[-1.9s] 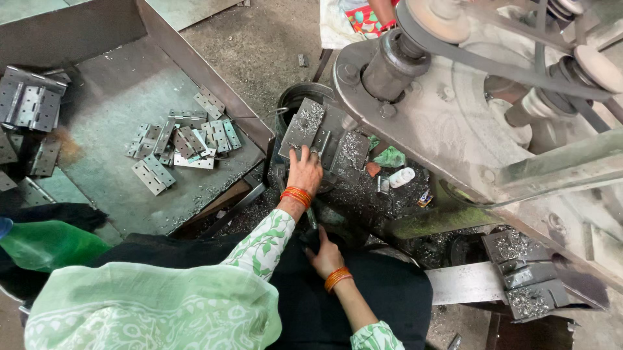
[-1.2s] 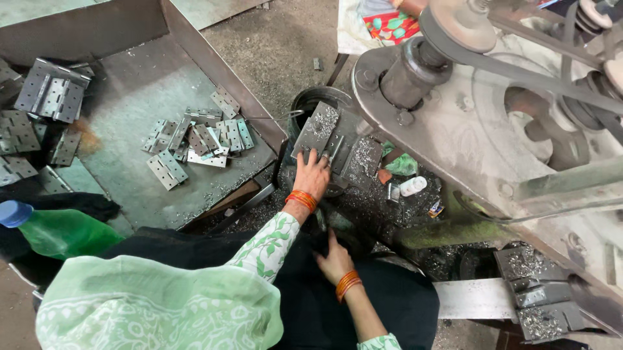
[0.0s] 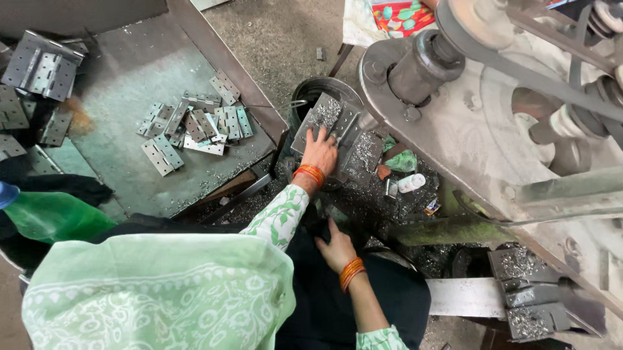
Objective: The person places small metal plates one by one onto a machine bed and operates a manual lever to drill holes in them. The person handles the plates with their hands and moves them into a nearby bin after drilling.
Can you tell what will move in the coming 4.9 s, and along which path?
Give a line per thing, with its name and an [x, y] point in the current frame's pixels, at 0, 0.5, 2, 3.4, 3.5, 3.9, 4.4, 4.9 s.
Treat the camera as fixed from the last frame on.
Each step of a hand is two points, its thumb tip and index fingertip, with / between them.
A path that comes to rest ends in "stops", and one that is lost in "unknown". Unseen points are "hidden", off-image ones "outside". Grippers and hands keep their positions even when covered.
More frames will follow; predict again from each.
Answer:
machine lever with black grip: [320, 229] [313, 240] [313, 232] [314, 231] [313, 235] [319, 235] [313, 244] [308, 245]
steel hinge plate: [346, 127] [322, 138] [194, 165] stops
steel hinge plate: [200, 125] [200, 125] [160, 158] [339, 140] stops
left hand: [331, 154]/[331, 148] [318, 149]/[322, 139] [165, 172]/[151, 163] [326, 167]/[324, 162] [326, 167]/[325, 162] [327, 165]/[326, 159] [326, 160]/[327, 154] [328, 160]/[329, 154]
right hand: [316, 242]/[331, 216] [306, 249]/[324, 221] [311, 245]/[325, 217] [312, 243]/[327, 216] [310, 246]/[325, 218] [314, 246]/[330, 216] [308, 253]/[326, 224] [304, 257]/[321, 230]

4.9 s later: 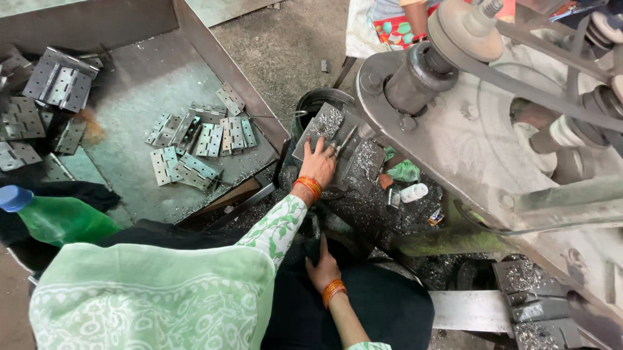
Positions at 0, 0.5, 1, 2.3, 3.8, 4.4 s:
machine lever with black grip: [312, 249] [316, 254] [318, 239] [333, 252] [317, 236] [317, 237]
steel hinge plate: [344, 142] [351, 142] [330, 166] [334, 165] [342, 136] [346, 130]
left hand: [332, 165]/[333, 159] [339, 158]/[340, 149] [317, 191]/[319, 181] [325, 183]/[328, 170] [333, 150]/[334, 145] [336, 149]/[337, 143]
right hand: [308, 261]/[326, 234] [307, 259]/[324, 234] [316, 252]/[332, 226] [336, 192]/[336, 174] [315, 245]/[331, 219] [314, 245]/[329, 220]

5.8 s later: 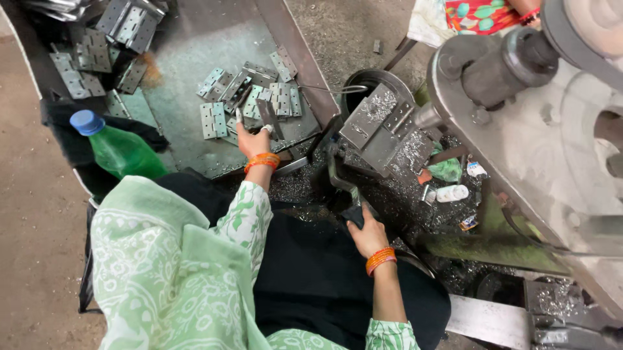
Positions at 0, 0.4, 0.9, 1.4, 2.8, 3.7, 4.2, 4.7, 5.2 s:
machine lever with black grip: [354, 214] [357, 218] [355, 216] [355, 213] [341, 231] [342, 230] [345, 228] [346, 222] [350, 244]
steel hinge plate: [269, 119] [387, 151] [386, 149] [389, 140] [396, 131] [395, 128] [388, 135] [370, 159] [378, 176]
left hand: [267, 127]/[240, 115] [376, 176]/[381, 161] [373, 161]/[374, 153] [374, 158]/[376, 151] [375, 149]/[381, 140] [379, 147]/[383, 138] [374, 155]/[376, 145] [356, 175]/[359, 166] [359, 174]/[361, 171]
right hand: [349, 222]/[366, 201] [350, 223]/[367, 202] [349, 224]/[368, 201] [349, 222]/[368, 199] [334, 242]/[357, 217] [338, 239]/[357, 218] [343, 239]/[360, 219] [343, 234]/[362, 213] [389, 195]/[401, 184]

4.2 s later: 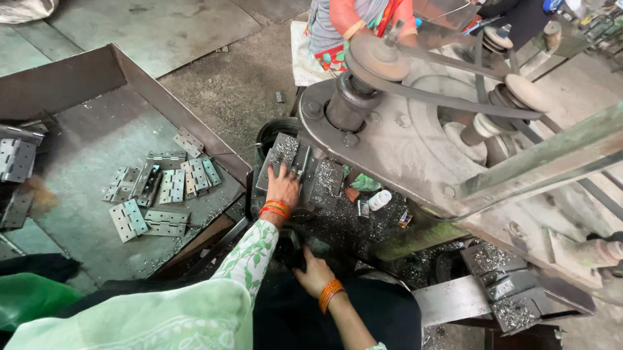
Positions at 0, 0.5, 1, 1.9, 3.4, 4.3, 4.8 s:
machine lever with black grip: [296, 259] [294, 253] [306, 272] [306, 272] [293, 264] [300, 247] [296, 256]
sliding steel fixture block: [277, 161] [275, 162] [275, 162] [275, 162] [280, 151] [283, 147] [283, 146]
steel hinge plate: [303, 164] [293, 190] [306, 202] [294, 190] [303, 161] [307, 151] [305, 151]
left hand: [297, 185]/[297, 176] [285, 208]/[286, 199] [288, 206]/[290, 203] [292, 212]/[290, 195] [298, 179]/[299, 172] [301, 171]/[300, 163] [301, 167]/[301, 160]
right hand: [296, 270]/[306, 245] [293, 266]/[305, 239] [320, 215]/[327, 201] [304, 227]/[305, 199] [290, 274]/[304, 244] [298, 259]/[309, 231] [294, 265]/[306, 237]

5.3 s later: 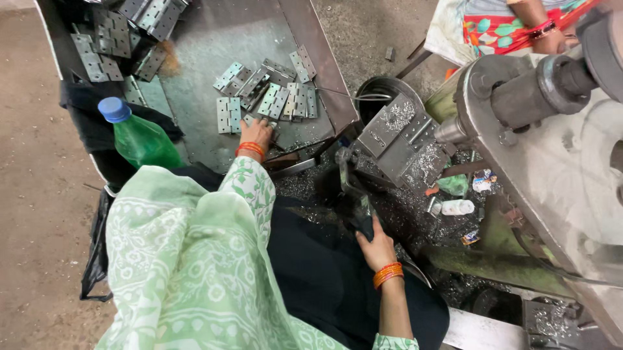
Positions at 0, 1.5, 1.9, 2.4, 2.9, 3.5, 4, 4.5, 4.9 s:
machine lever with black grip: [364, 225] [364, 228] [363, 228] [363, 228] [364, 226] [362, 228] [364, 224] [362, 228] [352, 234]
steel hinge plate: hidden [387, 160] [402, 159] [399, 157] [406, 146] [413, 139] [411, 140] [416, 135] [414, 135]
left hand: [263, 135]/[269, 128] [359, 168]/[374, 167] [377, 194]/[399, 170] [370, 181]/[387, 168] [384, 165]/[392, 161] [389, 156]/[392, 153] [387, 156]/[392, 150] [391, 152]/[392, 148] [393, 150]/[399, 143]
right hand: [357, 233]/[376, 211] [357, 237]/[376, 215] [356, 237]/[375, 216] [357, 237]/[377, 215] [357, 234]/[378, 212] [354, 240]/[375, 219] [358, 233]/[378, 213] [354, 236]/[375, 215] [343, 243]/[367, 222]

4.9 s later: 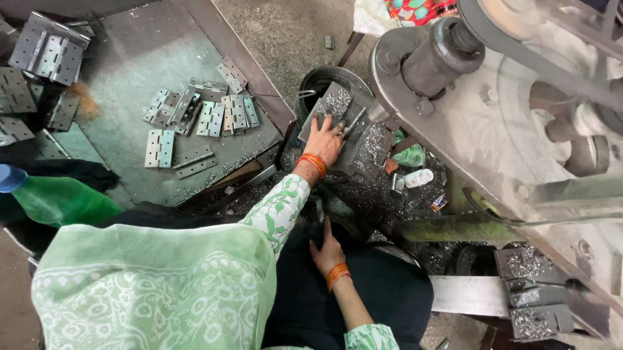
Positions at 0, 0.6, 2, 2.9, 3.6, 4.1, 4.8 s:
machine lever with black grip: [316, 233] [314, 235] [327, 239] [316, 235] [321, 227] stops
steel hinge plate: [352, 122] [354, 118] [339, 156] [344, 138] [349, 127] [348, 124] [349, 120]
left hand: [336, 141]/[341, 133] [339, 137]/[343, 129] [309, 141]/[314, 125] [331, 158]/[335, 145] [336, 144]/[336, 139] [333, 151]/[333, 142] [337, 146]/[336, 142]
right hand: [311, 245]/[329, 217] [309, 243]/[328, 216] [350, 179]/[355, 166] [309, 248]/[329, 219] [316, 239]/[332, 211] [318, 233]/[335, 205] [318, 233]/[333, 207]

